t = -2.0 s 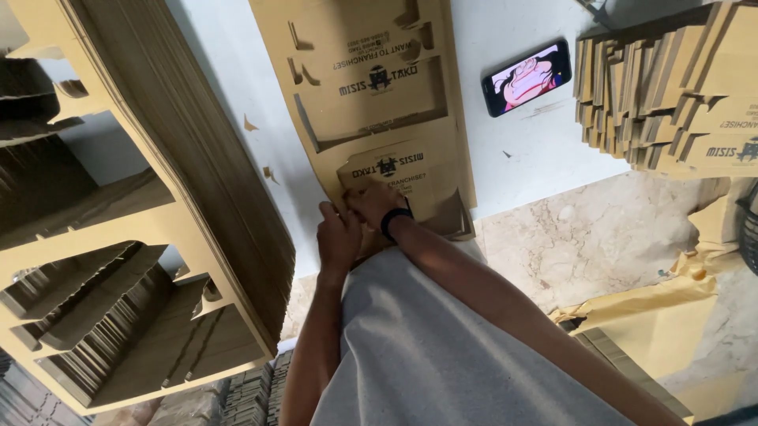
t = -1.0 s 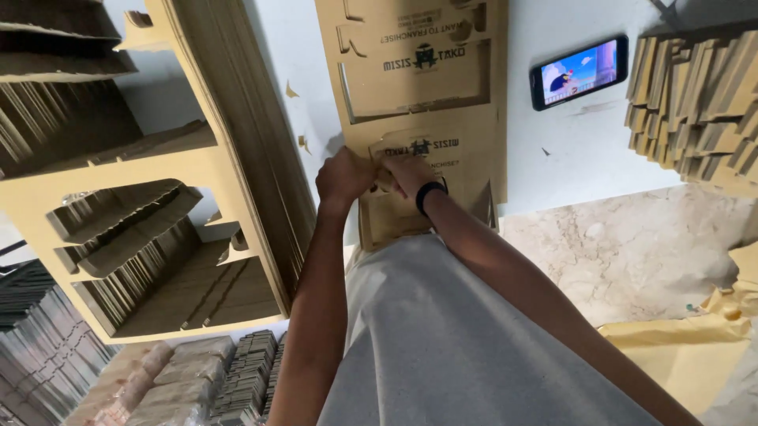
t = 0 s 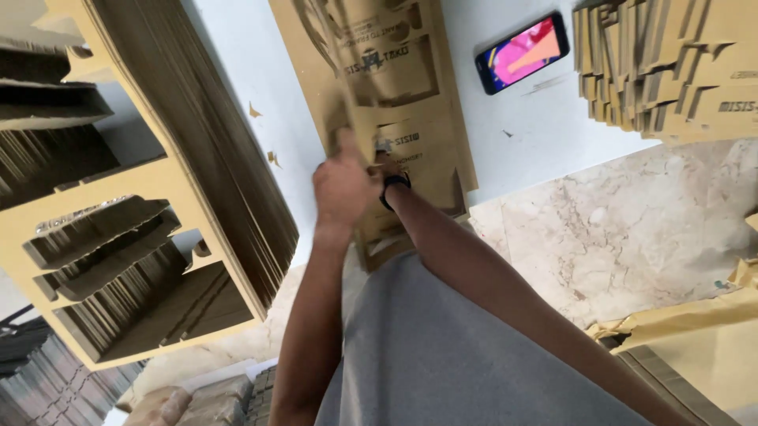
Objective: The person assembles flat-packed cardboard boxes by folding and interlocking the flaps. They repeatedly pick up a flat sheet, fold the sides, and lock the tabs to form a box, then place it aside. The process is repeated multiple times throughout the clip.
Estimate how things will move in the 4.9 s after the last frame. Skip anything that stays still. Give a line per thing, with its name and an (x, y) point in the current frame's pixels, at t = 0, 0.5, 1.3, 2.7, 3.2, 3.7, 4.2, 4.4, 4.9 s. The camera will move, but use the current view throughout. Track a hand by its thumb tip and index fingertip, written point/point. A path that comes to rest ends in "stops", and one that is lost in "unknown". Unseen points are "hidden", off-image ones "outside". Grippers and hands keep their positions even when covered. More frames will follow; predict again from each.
printed cardboard box blanks: (409, 172) (395, 181) stops
left hand: (372, 179)/(349, 148) (336, 181)/(324, 175) (339, 184)/(321, 170) (427, 137)/(362, 105) (440, 137)/(368, 97) (447, 146)/(376, 107) stops
right hand: (359, 167)/(360, 182) (447, 151)/(454, 127) (440, 132)/(455, 122) (431, 125)/(443, 137) (458, 153)/(461, 145) (455, 156)/(456, 150) (443, 164)/(463, 171) (443, 166)/(465, 173) (439, 167)/(451, 177)

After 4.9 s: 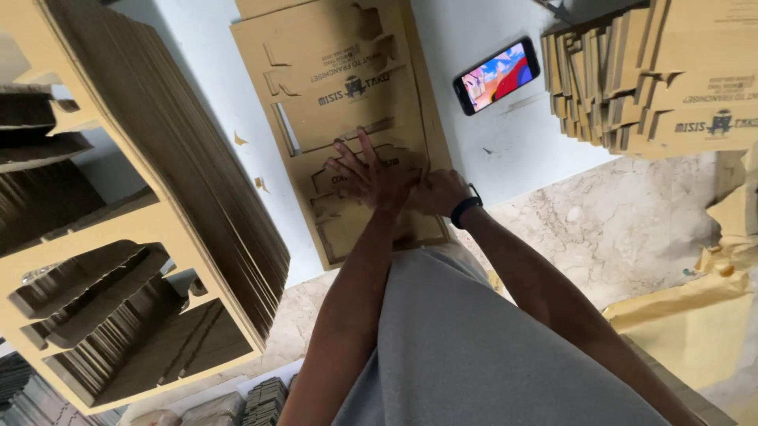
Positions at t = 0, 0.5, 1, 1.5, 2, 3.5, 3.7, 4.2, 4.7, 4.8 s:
die-cut cardboard sheet frame: (358, 140) (355, 137) (356, 144) (359, 144) (356, 144) (360, 150) (363, 146) (374, 150) (383, 189) (398, 204)
printed cardboard box blanks: (374, 195) (372, 193) (371, 194) (377, 196) (376, 196) (374, 194) (371, 192) (374, 178) (377, 193) (383, 201)
left hand: (422, 163)/(356, 128) (416, 169)/(361, 129) (418, 209)/(397, 153) (417, 206)/(396, 155) (410, 210)/(404, 163) (322, 163)/(314, 150) (320, 173)/(300, 154) (320, 196)/(305, 169) (335, 236)/(316, 208) (345, 261)/(328, 228)
right hand: (417, 184)/(429, 192) (419, 187)/(430, 184) (420, 182)/(417, 201) (424, 173)/(419, 185) (422, 162)/(435, 157) (421, 156)/(409, 179) (425, 159)/(415, 184) (448, 165)/(439, 177) (461, 185)/(450, 199) (484, 188)/(472, 204)

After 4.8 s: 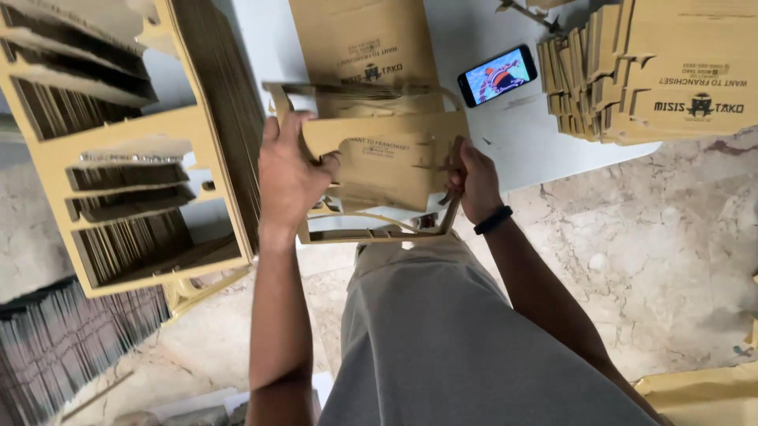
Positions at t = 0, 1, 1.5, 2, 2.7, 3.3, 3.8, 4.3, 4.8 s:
die-cut cardboard sheet frame: (381, 128) (434, 196) (405, 169) (434, 212) (440, 204) (444, 201) (311, 177) (4, 243) outside
left hand: (327, 159)/(314, 116) (391, 242)/(393, 205) (348, 224)/(325, 184) (376, 259)/(358, 221) (379, 252)/(361, 219) (377, 251)/(362, 213) (204, 223)/(148, 202) outside outside
right hand: (465, 139)/(454, 156) (471, 205)/(505, 131) (462, 172)/(479, 120) (492, 215)/(494, 171) (500, 206)/(503, 169) (512, 203)/(521, 162) (442, 162)/(460, 102) (182, 217)/(135, 154) (135, 185)/(69, 125)

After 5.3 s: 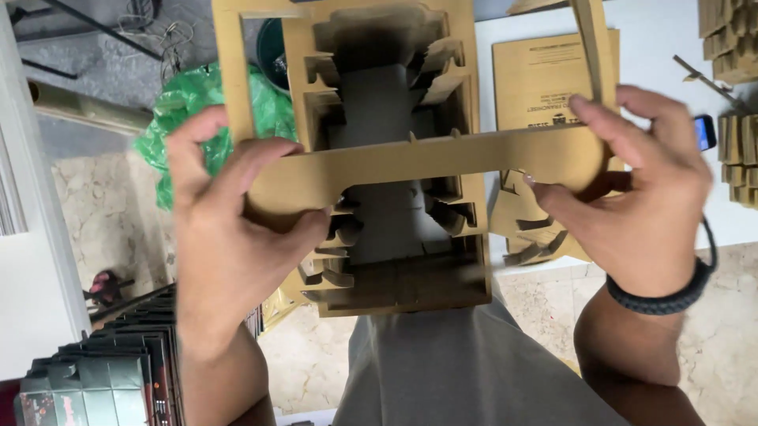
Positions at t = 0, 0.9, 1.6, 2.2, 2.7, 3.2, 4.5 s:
die-cut cardboard sheet frame: (424, 159) (395, 159) (402, 160) (402, 159) (408, 158) (400, 161) (398, 162)
left hand: (309, 202)/(292, 152) (334, 187)/(326, 158) (329, 194)/(321, 167) (332, 195)/(322, 172) (328, 193)/(325, 166) (340, 191)/(332, 160) (338, 195)/(329, 159)
right hand: (541, 177)/(575, 105) (433, 182)/(459, 133) (444, 18)/(468, 15) (463, 24)/(493, 18) (473, 106)/(499, 92) (485, 110)/(491, 77) (470, 112)/(484, 81)

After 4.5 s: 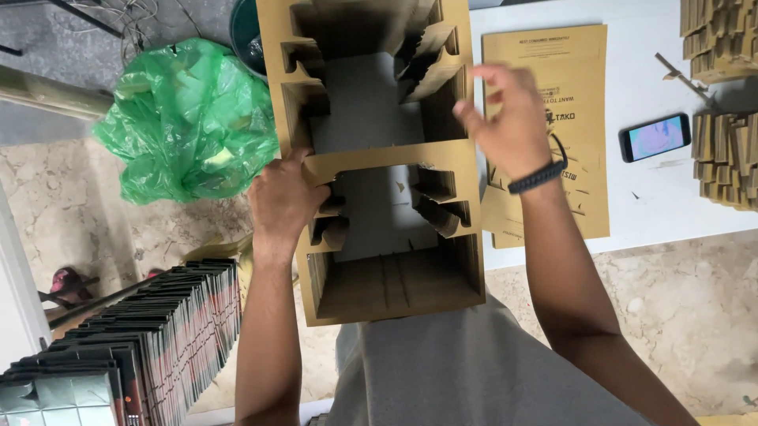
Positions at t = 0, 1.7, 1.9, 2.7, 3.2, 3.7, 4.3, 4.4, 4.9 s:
die-cut cardboard sheet frame: (381, 157) (350, 160) stops
printed cardboard box blanks: (533, 207) (533, 207) (556, 195) (604, 217) outside outside outside outside outside
left hand: (319, 193)/(309, 154) (545, 158)/(528, 132) (507, 189)/(484, 169) (572, 233)/(563, 225) (704, 281)/(717, 272) outside (523, 245)/(500, 229) (515, 243)/(492, 232) (499, 235)/(479, 229)

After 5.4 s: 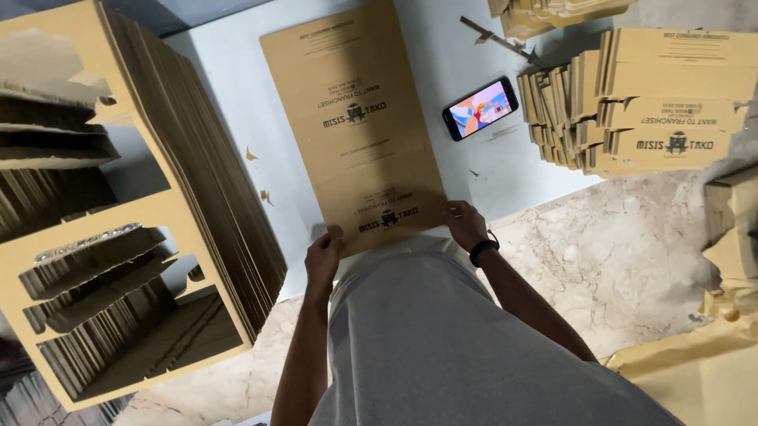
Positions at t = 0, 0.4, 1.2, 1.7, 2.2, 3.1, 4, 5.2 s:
rectangular printed cardboard sheets: (359, 133) (359, 131) (360, 135) (361, 136) (359, 135) (366, 146) (369, 149) (353, 120)
left hand: (342, 236)/(331, 233) (343, 239)/(333, 233) (344, 239)/(333, 228) (348, 224)/(327, 222) (335, 235)/(322, 230) (351, 244)/(331, 239) (339, 235)/(331, 229) (317, 166)/(312, 170)
right hand: (442, 212)/(449, 205) (443, 211)/(449, 205) (444, 213)/(449, 205) (444, 213)/(448, 206) (449, 210)/(449, 200) (450, 213)/(451, 205) (458, 203)/(454, 198) (411, 105)/(414, 116)

